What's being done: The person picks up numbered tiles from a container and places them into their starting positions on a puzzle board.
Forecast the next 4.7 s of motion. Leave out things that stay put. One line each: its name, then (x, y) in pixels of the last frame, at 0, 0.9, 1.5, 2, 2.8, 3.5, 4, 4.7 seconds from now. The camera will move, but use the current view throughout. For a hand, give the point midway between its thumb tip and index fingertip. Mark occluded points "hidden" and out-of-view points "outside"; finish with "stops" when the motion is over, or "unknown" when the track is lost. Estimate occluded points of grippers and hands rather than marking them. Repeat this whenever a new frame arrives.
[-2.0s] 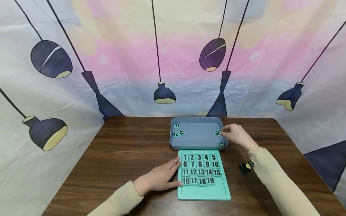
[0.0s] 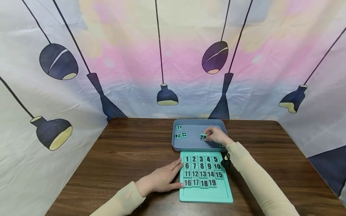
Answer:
mint green tile numbered 20: (203, 137) (209, 143) (221, 175) (225, 182) (220, 182) stops
right hand: (201, 137) (207, 141) (219, 173) (222, 182) (215, 181) (215, 186) (211, 161) (198, 113)

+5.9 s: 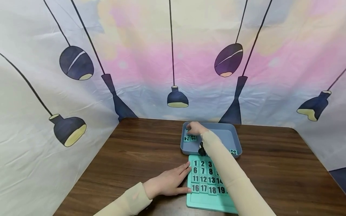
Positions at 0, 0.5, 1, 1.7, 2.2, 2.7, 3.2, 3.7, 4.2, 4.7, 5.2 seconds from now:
mint green tile numbered 21: (189, 129) (190, 134) (198, 131) (202, 169) (206, 192) (205, 197) (201, 197) (195, 196) stops
right hand: (182, 131) (184, 134) (192, 129) (197, 167) (199, 191) (198, 196) (194, 196) (189, 201) (194, 184) (202, 138) (196, 121)

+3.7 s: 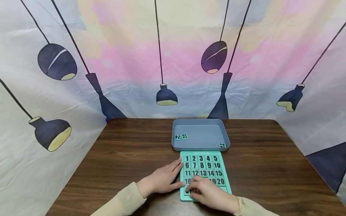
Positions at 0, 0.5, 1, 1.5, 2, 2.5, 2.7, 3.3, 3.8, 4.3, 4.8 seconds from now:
mint green tile numbered 22: (184, 137) (184, 137) (184, 137) (184, 137) (184, 137) (184, 138) (184, 138) (186, 137) (189, 136) (194, 138) (200, 158)
right hand: (183, 195) (186, 179) (192, 134) (185, 118) (177, 128) (176, 139) (177, 140) (180, 139) (185, 134) (192, 136) (199, 155)

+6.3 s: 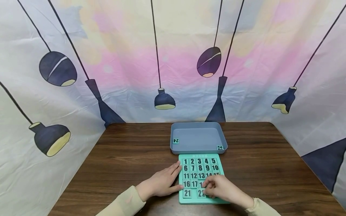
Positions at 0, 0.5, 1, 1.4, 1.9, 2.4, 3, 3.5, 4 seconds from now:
mint green tile numbered 23: (220, 148) (220, 148) (220, 148) (220, 148) (220, 148) (220, 148) (215, 147) (212, 146) (202, 145)
right hand: (198, 193) (192, 193) (191, 194) (190, 193) (198, 175) (214, 139) (217, 146) (206, 146) (199, 142)

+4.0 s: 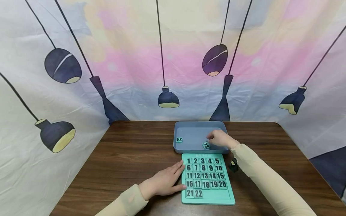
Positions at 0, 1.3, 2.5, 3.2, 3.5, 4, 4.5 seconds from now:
mint green tile numbered 23: (206, 145) (202, 146) (211, 152) (219, 182) (217, 191) (211, 194) (208, 193)
right hand: (203, 141) (198, 145) (209, 148) (216, 178) (215, 187) (208, 191) (203, 190)

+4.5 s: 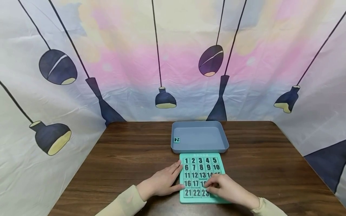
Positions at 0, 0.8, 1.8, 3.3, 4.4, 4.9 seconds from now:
mint green tile numbered 24: (177, 140) (177, 140) (176, 140) (211, 141) (224, 193) (221, 193)
right hand: (200, 190) (188, 134) (170, 142) (205, 136) (217, 187) (217, 197)

